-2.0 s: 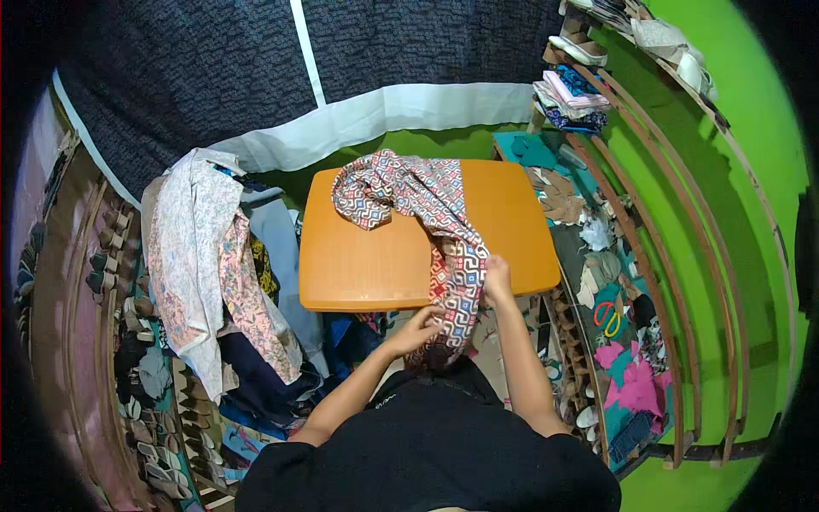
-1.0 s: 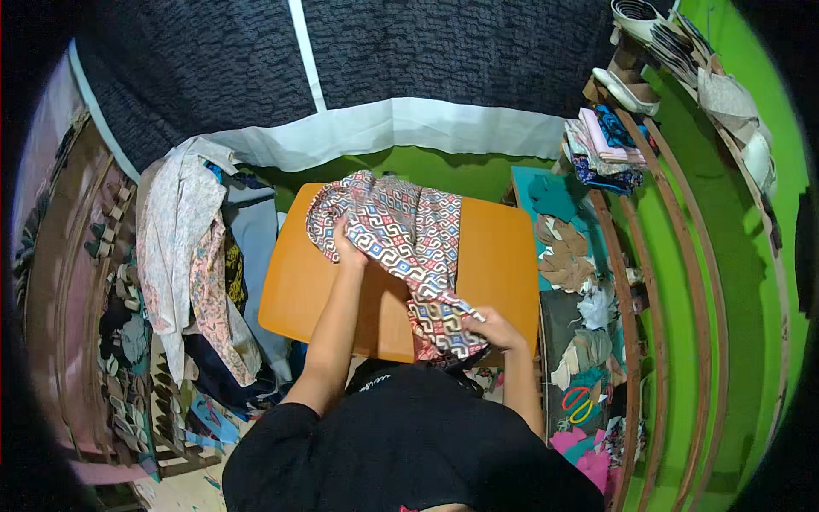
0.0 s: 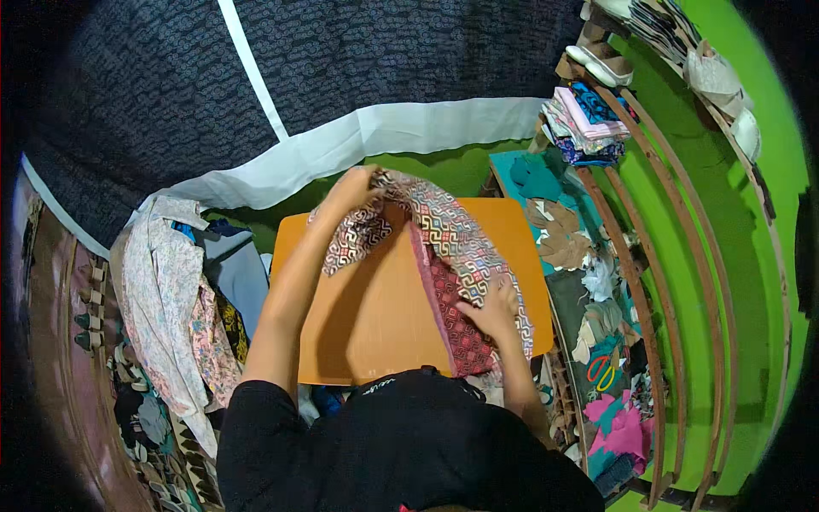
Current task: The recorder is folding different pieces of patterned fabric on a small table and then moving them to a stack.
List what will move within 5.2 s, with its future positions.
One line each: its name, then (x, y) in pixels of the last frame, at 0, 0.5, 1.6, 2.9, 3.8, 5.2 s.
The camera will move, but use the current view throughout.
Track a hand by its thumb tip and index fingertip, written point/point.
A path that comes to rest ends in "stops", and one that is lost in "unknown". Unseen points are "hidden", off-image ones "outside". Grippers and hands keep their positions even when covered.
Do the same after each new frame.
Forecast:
red geometric patterned batik cloth: (450, 243) (432, 238) (431, 231) (423, 314) (423, 348) (456, 405)
left hand: (380, 193)/(380, 173) (383, 247)/(383, 245) (337, 168)/(317, 175) (325, 332)/(331, 325) (365, 378)/(374, 368) (393, 427)/(424, 403)
right hand: (460, 307)/(496, 272) (446, 266)/(445, 252) (443, 271)/(446, 260) (547, 336)/(537, 328) (513, 407)/(509, 381) (549, 446)/(532, 411)

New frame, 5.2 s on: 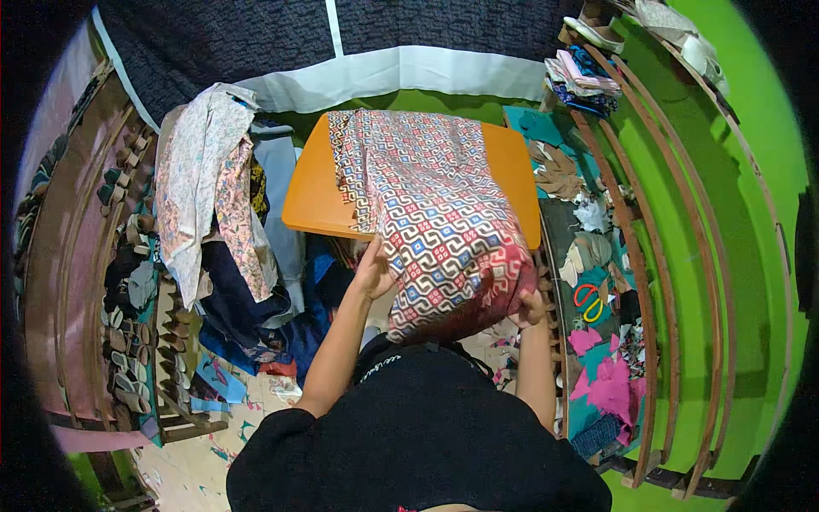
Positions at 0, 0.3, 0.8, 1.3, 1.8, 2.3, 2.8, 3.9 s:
red geometric patterned batik cloth: (435, 218) (441, 206) (446, 204) (423, 201) (435, 187) (433, 173) (427, 184) (420, 155)
left hand: (373, 230)/(407, 224) (411, 256)/(441, 260) (394, 331)/(403, 312) (300, 255)/(304, 258) (365, 61)/(351, 34) (438, 165)/(441, 149) (359, 144)/(356, 140) (369, 219)/(375, 211)
right hand: (525, 293)/(509, 259) (495, 273)/(484, 243) (530, 220)/(532, 224) (445, 293)/(456, 282) (452, 318)/(452, 290) (476, 269)/(465, 251) unknown

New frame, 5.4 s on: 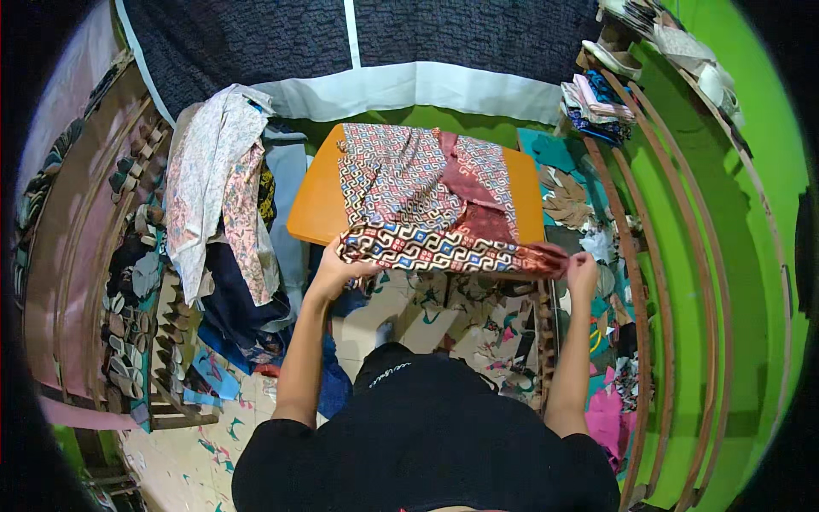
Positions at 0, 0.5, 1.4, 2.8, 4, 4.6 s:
red geometric patterned batik cloth: (429, 211) (426, 204) (415, 213) (413, 124) (408, 141) (388, 162)
left hand: (362, 256)/(362, 235) (378, 240)/(375, 233) (299, 242)/(301, 229) (323, 112)/(325, 106) (296, 141)/(300, 133) (267, 135)/(269, 125)
right hand: (566, 259)/(574, 253) (471, 307)/(488, 304) (515, 304)/(511, 292) (516, 162)/(525, 148) (565, 171)/(555, 174) (602, 200)/(601, 200)

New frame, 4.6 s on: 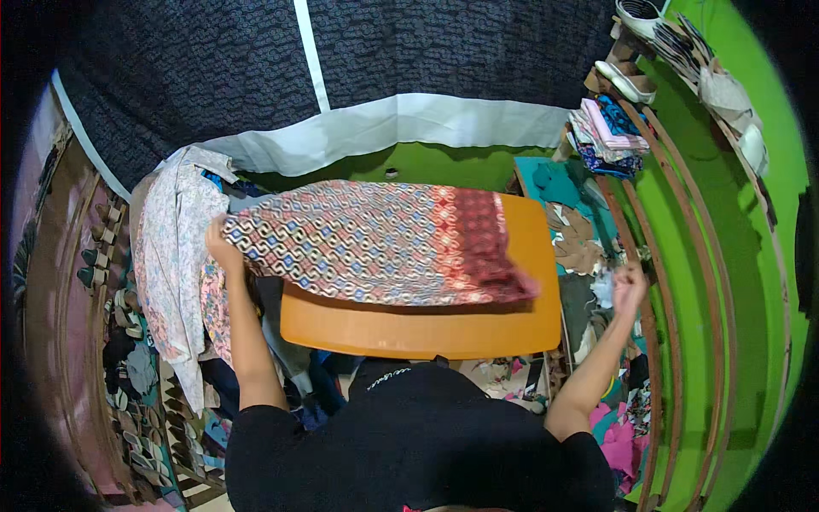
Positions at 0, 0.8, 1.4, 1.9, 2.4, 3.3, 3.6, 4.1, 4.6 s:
red geometric patterned batik cloth: (384, 243) (392, 254) (395, 246) (402, 248) (395, 254) (414, 215) (425, 213) (428, 237) (428, 261)
left hand: (233, 230)/(232, 217) (298, 330)/(292, 324) (316, 284)/(316, 277) (403, 323)/(423, 303) (395, 322)/(411, 316) (243, 263)/(248, 253) (234, 219)/(237, 202) (251, 260)/(248, 243) (245, 288)/(251, 277)
right hand: (626, 271)/(625, 270) (483, 267)/(484, 242) (468, 280)/(472, 277) (506, 290)/(519, 280) (517, 265)/(521, 266) (591, 233)/(586, 236) (642, 229)/(637, 225) (619, 291)/(613, 287) (615, 329)/(615, 335)

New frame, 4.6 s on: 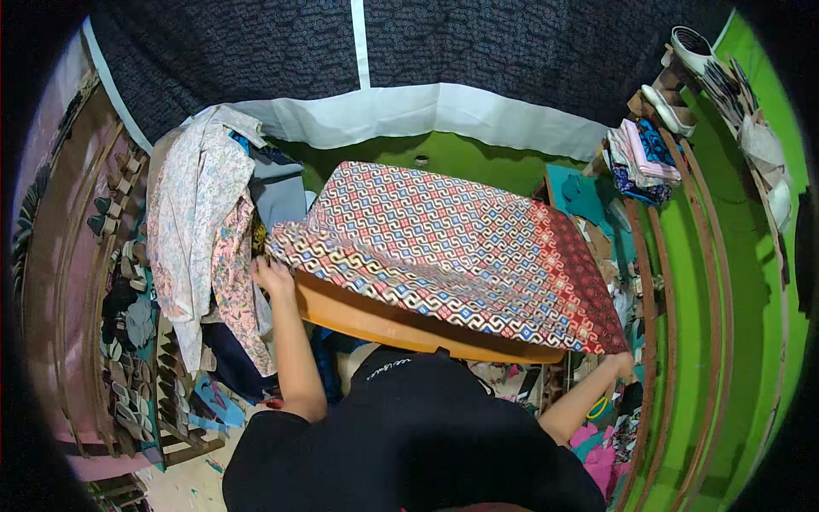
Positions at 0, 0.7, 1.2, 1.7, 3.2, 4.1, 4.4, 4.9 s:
red geometric patterned batik cloth: (448, 256) (455, 264) (448, 262) (444, 263) (432, 256) (430, 265) (419, 261) (438, 211)
left hand: (259, 259)/(266, 248) (251, 245)/(261, 237) (264, 256)/(282, 254) (277, 234)/(264, 231) (352, 219)/(340, 216) (386, 230)/(374, 225) (384, 200)/(370, 202) (407, 245)/(383, 223)
right hand: (619, 353)/(618, 359) (650, 383)/(646, 382) (659, 373)/(651, 373) (663, 363)/(661, 359) (563, 199)/(561, 197) (388, 173)/(378, 157) (365, 152)/(351, 144) (428, 77)/(427, 70)

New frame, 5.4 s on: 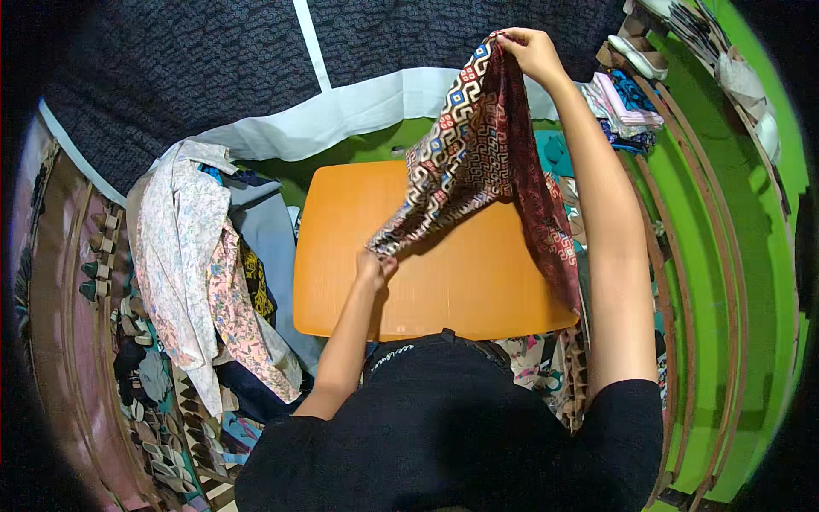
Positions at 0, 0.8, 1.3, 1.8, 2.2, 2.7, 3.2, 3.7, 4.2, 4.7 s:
red geometric patterned batik cloth: (473, 160) (457, 110) (456, 191) (441, 188) (404, 114) (427, 110) (428, 224) (440, 263) (456, 333) (443, 348)
left hand: (377, 245)/(381, 243) (267, 128)/(268, 118) (342, 192)/(346, 185) (317, 196)/(321, 194) (293, 107)/(303, 107) (260, 120)/(272, 110) (305, 281)/(312, 268) (310, 344)/(312, 330) (310, 424)/(309, 412) (309, 443)/(305, 438)
right hand: (492, 39)/(493, 34) (587, 42)/(583, 39) (564, 196)/(568, 206) (508, 174)/(511, 175) (518, 67)/(520, 71) (562, 113)/(562, 110) (549, 276)/(547, 273) (560, 318)/(559, 315) (589, 367)/(587, 363) (581, 363)/(581, 356)

